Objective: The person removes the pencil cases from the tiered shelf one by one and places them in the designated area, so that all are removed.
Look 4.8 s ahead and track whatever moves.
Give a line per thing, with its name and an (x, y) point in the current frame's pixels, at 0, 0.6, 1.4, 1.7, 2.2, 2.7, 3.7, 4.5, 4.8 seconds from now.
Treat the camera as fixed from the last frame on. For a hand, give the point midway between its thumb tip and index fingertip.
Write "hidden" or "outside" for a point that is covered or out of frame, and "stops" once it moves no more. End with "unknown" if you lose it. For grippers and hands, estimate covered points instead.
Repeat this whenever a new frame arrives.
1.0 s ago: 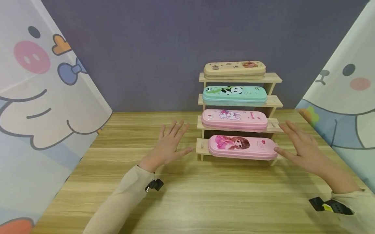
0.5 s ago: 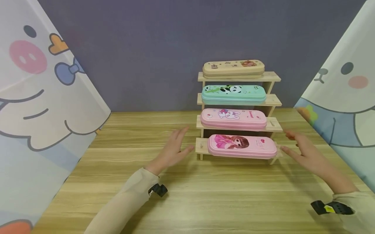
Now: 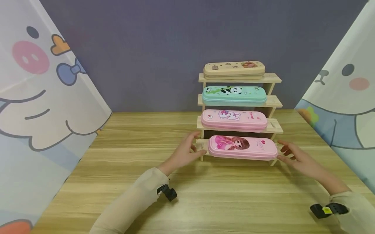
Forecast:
pink pencil case with girl picture: (243, 146) (242, 146) (245, 151) (243, 151) (238, 152) (231, 151) (208, 151) (187, 149) (180, 147)
left hand: (203, 143) (212, 142) (220, 151) (219, 153) (214, 155) (206, 155) (183, 158) (162, 159) (153, 157)

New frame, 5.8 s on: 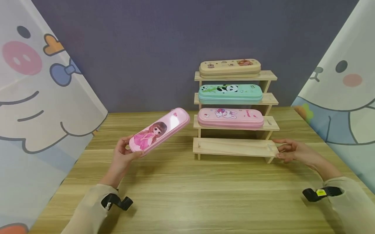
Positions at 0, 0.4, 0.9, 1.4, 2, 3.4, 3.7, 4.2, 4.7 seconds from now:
pink pencil case with girl picture: (159, 131) (157, 125) (155, 123) (152, 123) (149, 125) (160, 129) (162, 130) stops
left hand: (135, 147) (136, 142) (138, 139) (137, 138) (136, 139) (150, 142) stops

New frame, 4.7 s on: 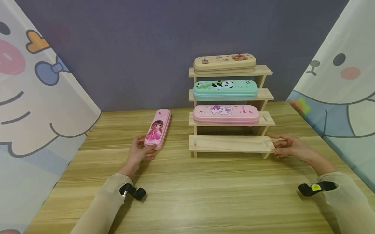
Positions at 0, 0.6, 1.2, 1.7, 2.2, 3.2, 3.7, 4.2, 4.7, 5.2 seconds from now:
pink pencil case with bunny picture: (226, 114) (226, 114) (226, 114) (226, 114) (226, 114) (228, 117) (232, 119) (233, 121) (232, 123) (221, 123)
left hand: (146, 142) (143, 132) (157, 123) (176, 119) (189, 115) (202, 114) (208, 121) (211, 125) (212, 130) (200, 134)

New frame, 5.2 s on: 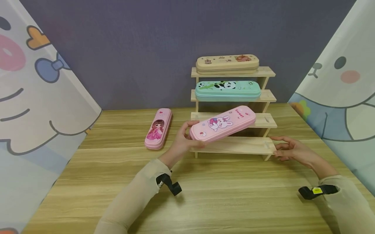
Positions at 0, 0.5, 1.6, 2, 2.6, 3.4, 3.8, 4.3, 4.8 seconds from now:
pink pencil case with bunny picture: (223, 124) (213, 126) (189, 128) (181, 127) (171, 127) (156, 124) (151, 123) (146, 121) (141, 121)
left hand: (202, 134) (192, 137) (168, 143) (159, 143) (150, 144) (136, 141) (133, 140) (129, 138) (126, 138)

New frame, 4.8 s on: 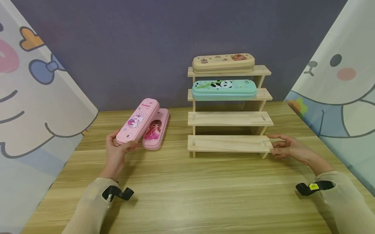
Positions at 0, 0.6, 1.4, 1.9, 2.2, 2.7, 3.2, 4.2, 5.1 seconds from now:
pink pencil case with bunny picture: (138, 122) (134, 123) (136, 124) (137, 125) (138, 127) (138, 127) (141, 128) stops
left hand: (123, 139) (121, 137) (125, 137) (127, 139) (128, 140) (128, 138) (132, 140) (130, 135) (150, 108)

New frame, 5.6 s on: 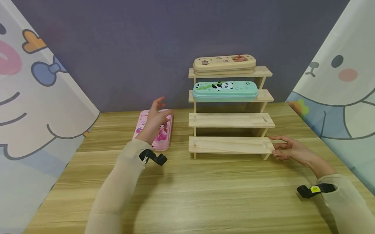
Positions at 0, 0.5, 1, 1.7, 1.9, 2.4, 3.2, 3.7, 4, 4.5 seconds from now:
mint green panda pencil case: (226, 90) (226, 90) (226, 90) (226, 91) (226, 91) (228, 95) (229, 100) (224, 102) (216, 103) (202, 104)
left hand: (167, 102) (179, 95) (190, 89) (196, 86) (198, 87) (203, 95) (208, 107) (203, 111) (196, 113) (181, 117)

